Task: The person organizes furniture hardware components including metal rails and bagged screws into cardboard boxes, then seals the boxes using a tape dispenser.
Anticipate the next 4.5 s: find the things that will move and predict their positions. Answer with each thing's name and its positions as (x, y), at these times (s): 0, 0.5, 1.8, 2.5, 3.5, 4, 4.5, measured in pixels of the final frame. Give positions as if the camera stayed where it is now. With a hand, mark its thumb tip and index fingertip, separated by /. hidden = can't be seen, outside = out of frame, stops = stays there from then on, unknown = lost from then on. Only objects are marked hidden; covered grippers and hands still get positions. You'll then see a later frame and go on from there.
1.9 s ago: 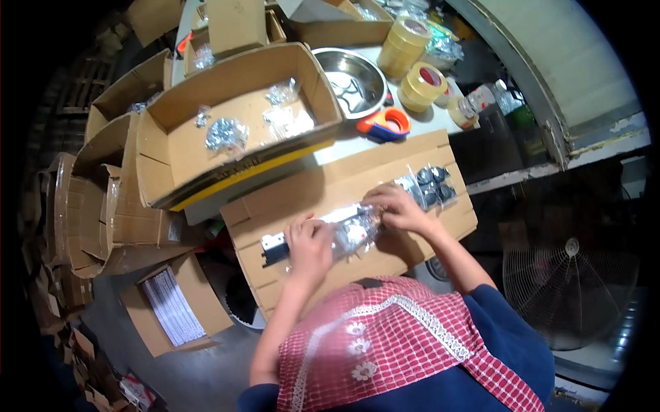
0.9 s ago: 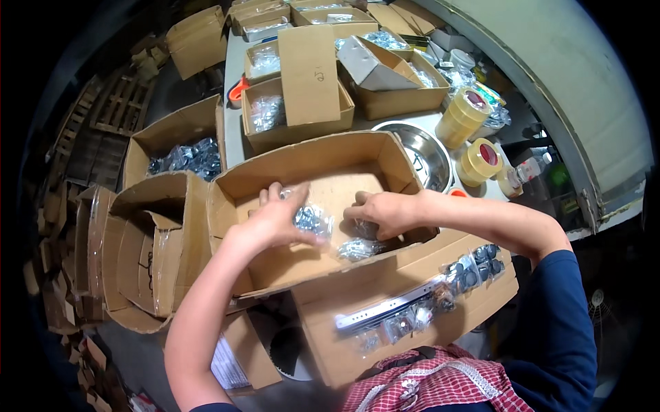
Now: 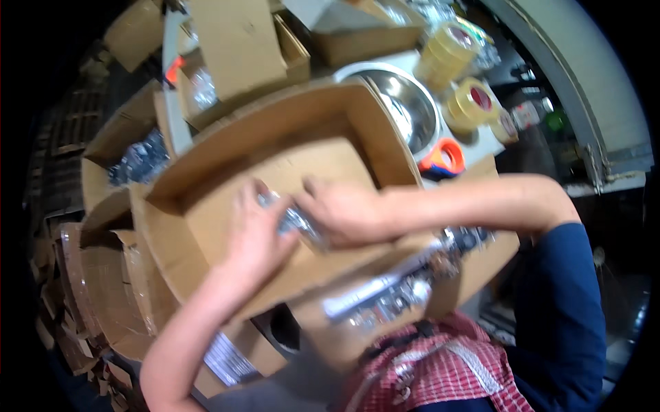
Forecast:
open cardboard tray with black and yellow sides: (284, 196) (284, 196) (284, 196) (294, 223) (246, 169) stops
clear bag of silver screws: (273, 206) (260, 245) (389, 302) stops
clear bags of long silver screws: (301, 221) (392, 228) (434, 262) (426, 289) (432, 283) (422, 293) (432, 284)
small clear bag of fasteners: hidden hidden (322, 210) (253, 228) (374, 293) (354, 317) (351, 315)
left hand: (290, 232)/(288, 203) (303, 268)/(279, 217) (313, 223)/(342, 173) (254, 220)/(239, 208) (377, 289)/(373, 280) (355, 329)/(346, 327) (356, 322)/(334, 313)
right hand: (324, 234)/(302, 205) (391, 263)/(367, 230) (449, 277)/(433, 251) (404, 189)/(403, 144) (412, 292)/(400, 285) (416, 285)/(405, 286) (448, 273)/(442, 269)

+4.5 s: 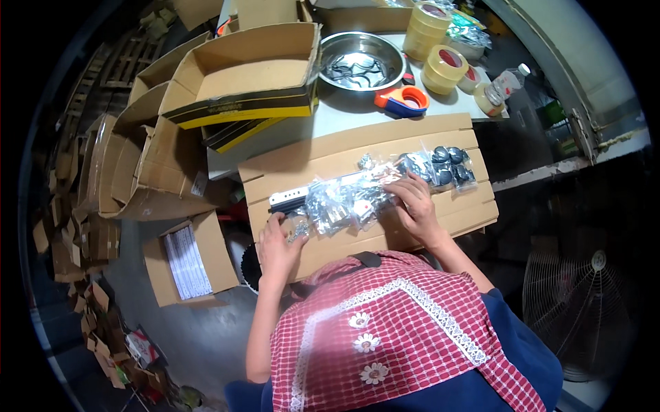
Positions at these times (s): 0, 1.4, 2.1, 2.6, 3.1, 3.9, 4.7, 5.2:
small clear bag of fasteners: (297, 226) (286, 214) (286, 214) (286, 214) (286, 214) (287, 228) (301, 232) (301, 238)
left hand: (301, 238)/(282, 218) (284, 244)/(278, 234) (303, 275)/(292, 241) (317, 272)/(312, 245) (308, 259)/(319, 237) (288, 239)/(270, 217) (306, 229)/(304, 224) (323, 193)/(311, 183)
right hand: (399, 203)/(388, 189) (408, 210)/(398, 191) (413, 228)/(400, 214) (403, 246)/(388, 229) (389, 239)/(382, 228) (383, 246)/(389, 240) stops

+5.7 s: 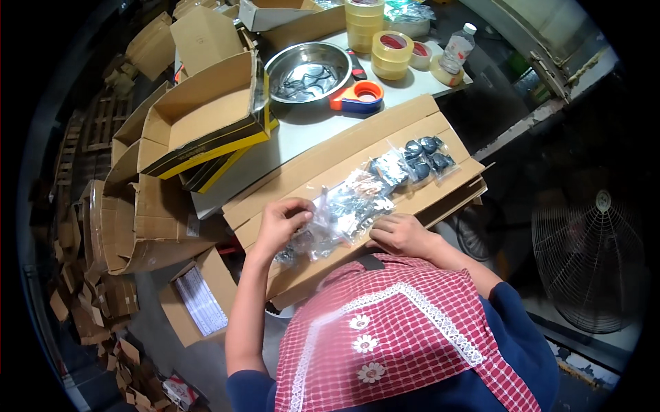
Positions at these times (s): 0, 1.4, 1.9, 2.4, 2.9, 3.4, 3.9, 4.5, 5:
orange and blue tape dispenser: (358, 97) (358, 97) (358, 97) (358, 97) (358, 97) (376, 104) (334, 115) (318, 109) (314, 110)
left hand: (307, 214)/(310, 208) (351, 252)/(313, 199) (346, 241)/(321, 198) (350, 232)/(331, 191) (378, 221)/(365, 185) (381, 220)/(375, 185) stops
right hand: (372, 243)/(376, 234) (370, 201)/(373, 167) (393, 218)/(363, 173) (387, 214)/(363, 173) (370, 134)/(362, 112) (390, 122)/(372, 104) (345, 127)/(324, 102) (299, 109)/(315, 102) (307, 98)/(323, 96)

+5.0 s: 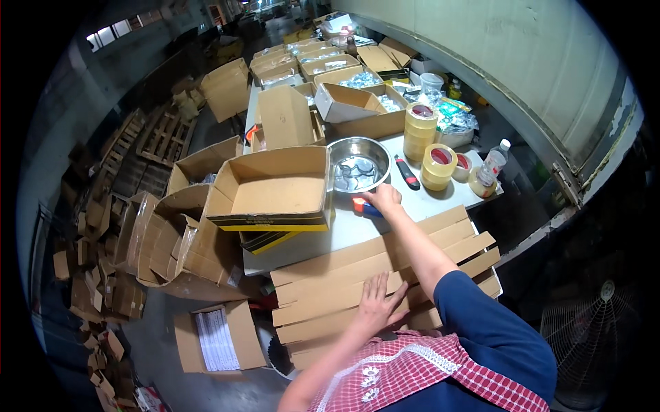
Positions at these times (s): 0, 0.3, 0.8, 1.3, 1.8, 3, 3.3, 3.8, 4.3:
orange and blue tape dispenser: (367, 206) (374, 204) (386, 195) stops
bunch of curved black metal handles: (356, 172) (356, 172) (356, 172) (356, 172) (356, 172) (378, 189) (430, 284) (434, 279) (438, 272)
left hand: (406, 308)/(406, 281) (406, 309)/(408, 278) (405, 312)/(390, 275) (333, 269)/(330, 264) (338, 286)/(332, 279) (342, 293)/(336, 286) stops
right hand: (363, 194)/(376, 194) (361, 196)/(379, 190) (388, 214)/(392, 210) (461, 294)/(463, 292) (394, 191)/(394, 188) (390, 198)/(385, 196) (450, 280)/(436, 279) (445, 287)/(437, 275) (449, 272)/(442, 264)

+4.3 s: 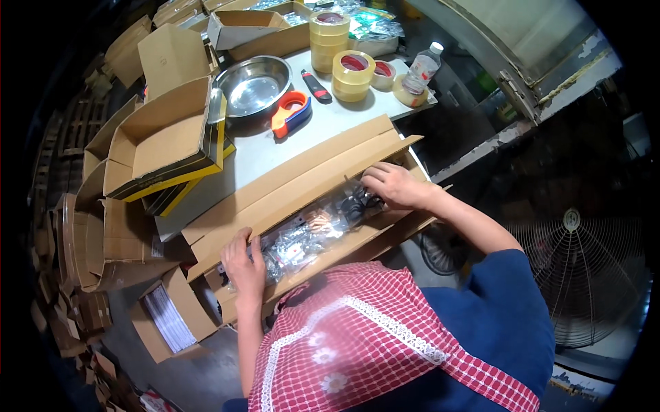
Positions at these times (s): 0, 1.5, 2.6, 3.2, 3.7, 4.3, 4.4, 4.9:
left hand: (254, 240)/(248, 232) (262, 237)/(250, 227) (298, 275)/(282, 229) (292, 268)/(270, 222) (292, 273)/(281, 242) (289, 274)/(271, 238) (288, 270)/(266, 232) (315, 257)/(301, 220)
right hand: (376, 194)/(366, 186) (375, 246)/(363, 239) (347, 239)/(325, 196) (347, 235)/(319, 193) (345, 240)/(318, 202) (345, 238)/(320, 208) (345, 238)/(319, 205) (353, 232)/(346, 183)

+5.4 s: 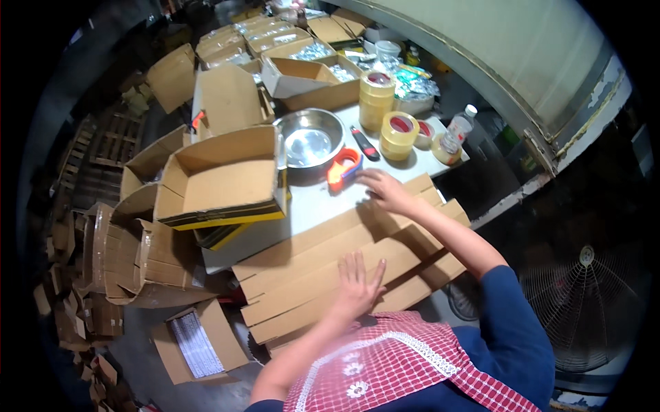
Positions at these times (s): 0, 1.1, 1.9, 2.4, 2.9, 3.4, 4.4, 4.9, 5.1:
long fold-up cardboard box: (356, 270) (359, 276) (372, 270) (372, 266) (356, 274) (338, 286) (356, 279) stops
orange and blue tape dispenser: (343, 168) (423, 226) (452, 286) (447, 277) (421, 284) (326, 269) (355, 342) (358, 184) (357, 181)
left hand: (385, 289)/(385, 260) (390, 287)/(390, 258) (383, 289)/(383, 260) (431, 254)/(416, 220) (356, 305)/(335, 266) (331, 318)/(300, 284) (351, 308)/(330, 268) (330, 318)/(320, 276) (320, 330)/(300, 305)
right hand: (371, 198)/(359, 184) (415, 216)/(419, 210) (452, 304)/(451, 278) (443, 286)/(444, 268) (425, 286)/(429, 260) (315, 262)/(328, 251) (354, 335)/(358, 318) (365, 204)/(357, 200) (384, 198)/(373, 195)

